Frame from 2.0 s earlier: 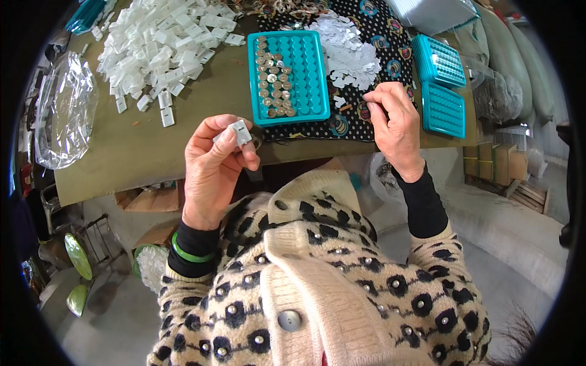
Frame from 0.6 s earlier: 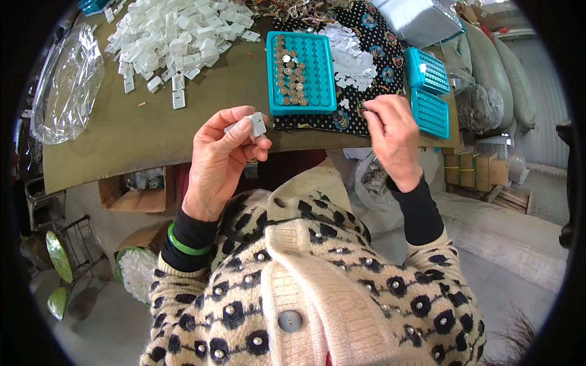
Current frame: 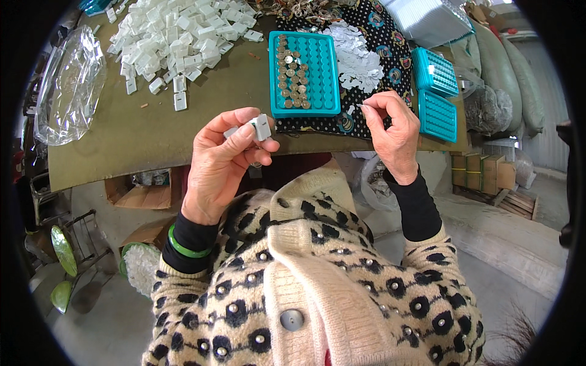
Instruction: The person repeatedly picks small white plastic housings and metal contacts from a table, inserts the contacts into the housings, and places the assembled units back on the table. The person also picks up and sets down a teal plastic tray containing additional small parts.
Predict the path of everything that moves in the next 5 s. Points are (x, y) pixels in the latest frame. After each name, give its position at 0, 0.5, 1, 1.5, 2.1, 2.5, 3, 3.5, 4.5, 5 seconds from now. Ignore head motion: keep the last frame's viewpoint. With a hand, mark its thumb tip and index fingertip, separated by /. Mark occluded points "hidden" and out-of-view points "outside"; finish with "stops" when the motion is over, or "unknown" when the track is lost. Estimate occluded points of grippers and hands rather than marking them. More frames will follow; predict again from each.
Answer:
white plastic housing: (261, 127) (276, 133) (274, 142) (260, 147) (259, 142) (248, 126) (250, 122) (242, 129) (193, 109) (202, 117)
small green circuit board with wire: hidden hidden hidden hidden hidden hidden outside outside (226, 74) (221, 76)
small white insulating tab: (361, 106) (301, 126) (282, 135) (265, 146) hidden hidden hidden hidden hidden hidden
left hand: (245, 126)/(254, 111) (258, 128)/(274, 113) (256, 135)/(271, 124) (245, 140)/(256, 131) (240, 132)/(256, 124) (240, 114)/(245, 112) (244, 114)/(252, 108) (243, 112)/(248, 105) (220, 85)/(217, 78) (202, 84)/(209, 83)
right hand: (366, 107)/(371, 107) (306, 124)/(312, 120) (287, 132)/(290, 129) (278, 140)/(276, 137) (277, 129)/(274, 127) (326, 29)/(311, 25) outside outside (230, 77)/(229, 69) (234, 84)/(232, 75)

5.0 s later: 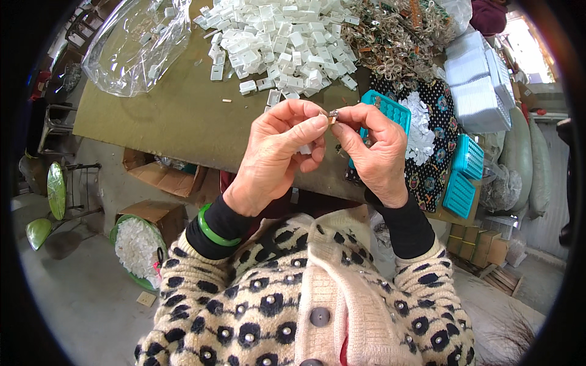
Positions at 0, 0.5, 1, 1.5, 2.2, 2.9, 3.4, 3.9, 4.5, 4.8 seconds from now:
white plastic housing: (305, 147) (306, 175) hidden hidden (293, 137) (296, 130) (287, 129) (277, 128) (304, 127) (299, 117)
hinged white plastic housing: (248, 87) (248, 87) (248, 87) (250, 93) (323, 119) (324, 112) (316, 117) (301, 108) (331, 111) (329, 101)
small green circuit board with wire: (331, 117) (332, 147) (341, 118) (329, 114) (332, 126) (332, 124) (328, 125) (314, 116) (329, 114) (336, 113)
left hand: (317, 119)/(320, 119) (321, 143)/(322, 150) (247, 88)/(249, 75) (239, 106)/(246, 87) (320, 141)/(317, 117) (327, 131)/(319, 120) (317, 128)/(312, 122) (305, 116)/(301, 100) (331, 121)/(332, 112) (328, 113)/(331, 100)
right hand: (336, 128)/(337, 119) (340, 147)/(343, 144) (347, 125)/(345, 119) (339, 118)/(339, 116) (343, 132)/(343, 133) (342, 135)/(344, 131) (338, 132)/(343, 132) (323, 130)/(333, 117) (336, 117)/(334, 108) (362, 113)/(362, 105)

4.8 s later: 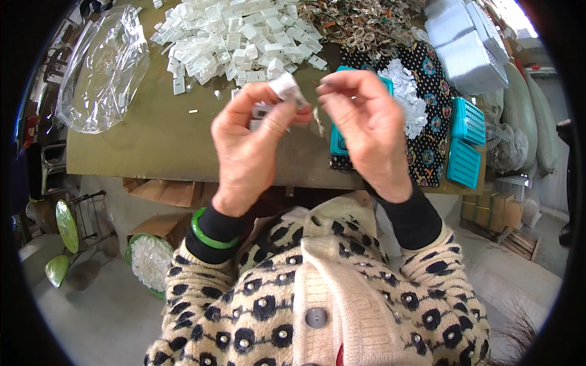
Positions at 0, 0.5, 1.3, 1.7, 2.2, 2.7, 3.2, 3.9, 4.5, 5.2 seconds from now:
white plastic housing: (259, 115) (260, 109) (275, 118) (281, 122) (284, 126) (288, 126) (291, 123) (284, 121) (287, 143) (292, 139)
hinged white plastic housing: (288, 90) (279, 91) (298, 96) (314, 100) (317, 103) (322, 100) (327, 100) (317, 100) (315, 91) (320, 91)
small green circuit board with wire: (299, 102) (284, 102) (302, 107) (313, 111) (315, 116) (317, 117) (322, 115) (315, 110) (316, 102) (317, 105)
silver button cell: hidden hidden hidden (357, 104) (321, 114) (320, 117) (325, 115) hidden hidden hidden
silver button cell: hidden hidden hidden hidden hidden hidden hidden hidden (367, 116) (323, 104)
left hand: (290, 104)/(290, 89) (284, 104)/(286, 89) (301, 111)/(301, 92) (312, 119)/(311, 97) (315, 124)/(315, 104) (322, 126)/(321, 104) (326, 123)/(324, 104) (317, 114)/(314, 104) (302, 106)/(311, 88) (309, 108)/(314, 96)
right hand: (328, 95)/(328, 86) (358, 95)/(363, 92) (367, 107)/(365, 102) (362, 105)/(366, 102) (331, 117)/(327, 112) (329, 119)/(326, 112) (334, 125)/(335, 111) (365, 105)/(363, 100) (372, 119)/(373, 113) (328, 106)/(332, 98)

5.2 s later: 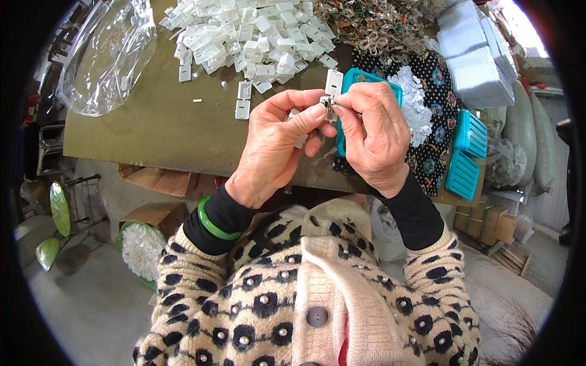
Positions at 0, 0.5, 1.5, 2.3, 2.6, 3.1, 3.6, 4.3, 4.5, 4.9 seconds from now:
white plastic housing: (299, 137) (298, 114) (281, 124) (296, 144) (276, 127) (289, 134) (298, 145) (281, 146) stops
hinged white plastic housing: (331, 91) (341, 96) (315, 112) (310, 115) (295, 93) (315, 101) (327, 118) (312, 115) (313, 116) (317, 118)
small green circuit board with wire: (327, 104) (335, 111) (315, 118) hidden hidden hidden hidden hidden hidden hidden
small white insulating tab: hidden hidden hidden hidden (403, 162) (387, 149) (365, 135) (323, 112) (323, 113) (327, 114)
left hand: (319, 107)/(324, 95) (329, 115)/(327, 102) (304, 116)/(304, 107) (297, 96)/(301, 109) (281, 93)/(283, 76) (299, 101)/(307, 82) (315, 110)/(326, 97) (296, 108)/(311, 95) (297, 110)/(310, 98) (305, 109)/(315, 103)
right hand: (338, 107)/(344, 99) (343, 106)/(344, 90) (325, 100)/(319, 93) (302, 118)/(309, 90) (429, 122)/(426, 115) (397, 163)/(401, 159) (377, 136)/(378, 133) (329, 113)/(336, 110) (327, 113)/(334, 111) (333, 117)/(337, 111)

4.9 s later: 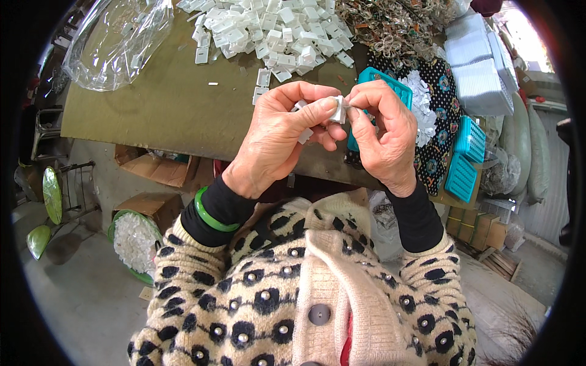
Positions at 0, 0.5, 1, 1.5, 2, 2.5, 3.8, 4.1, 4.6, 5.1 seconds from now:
white plastic housing: (305, 135) (312, 138) (248, 104) (238, 120) (227, 126) hidden hidden hidden hidden hidden
hinged white plastic housing: (338, 110) (339, 112) (265, 66) (251, 84) (261, 103) (269, 119) (284, 119) (289, 119) (280, 123) (266, 125)
small orange-backed circuit board with wire: hidden hidden (301, 89) (309, 103) (323, 97) (320, 106) (334, 121) (334, 123) (327, 129) (320, 131)
left hand: (328, 100)/(336, 96) (337, 104)/(338, 101) (242, 53)/(262, 34) (231, 73)/(247, 56) (230, 80)/(245, 73) (308, 118)/(307, 108) (324, 126)/(319, 117) (325, 124)/(326, 112) (318, 132)/(318, 122) (299, 129)/(302, 122)
right hand: (351, 111)/(357, 105) (357, 110)/(357, 107) (310, 140)/(323, 105) (330, 119)/(319, 118) (351, 106)/(340, 105) (351, 104)/(339, 102) (340, 130)/(342, 123) (350, 121)/(337, 111) (338, 127)/(328, 120) (333, 130)/(324, 120)

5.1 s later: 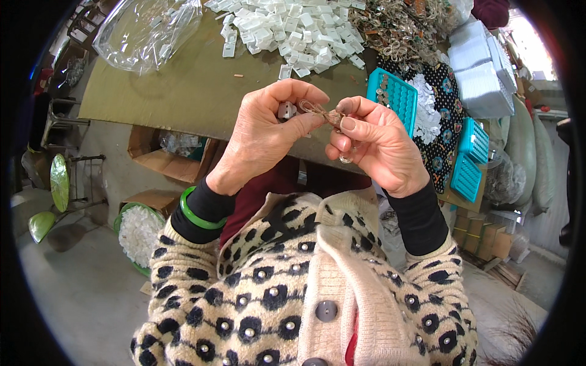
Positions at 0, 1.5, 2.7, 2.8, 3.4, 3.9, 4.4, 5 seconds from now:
small orange-backed circuit board with wire: (335, 118) (335, 121) (350, 106) (345, 104) (343, 118) (350, 123) (348, 129) (339, 134)
left hand: (317, 116)/(319, 110) (315, 127)/(321, 123) (223, 36)/(227, 25) (288, 91)/(298, 74) (336, 121)/(330, 113) (343, 125)/(337, 119) (335, 120)/(335, 118) (327, 130)/(332, 135)
right hand: (347, 115)/(339, 109) (343, 113)/(337, 113) (361, 97)/(351, 92) (353, 98)/(343, 95) (349, 123)/(353, 113) (350, 131)/(353, 124) (356, 130)/(353, 128) (340, 140)/(340, 134)

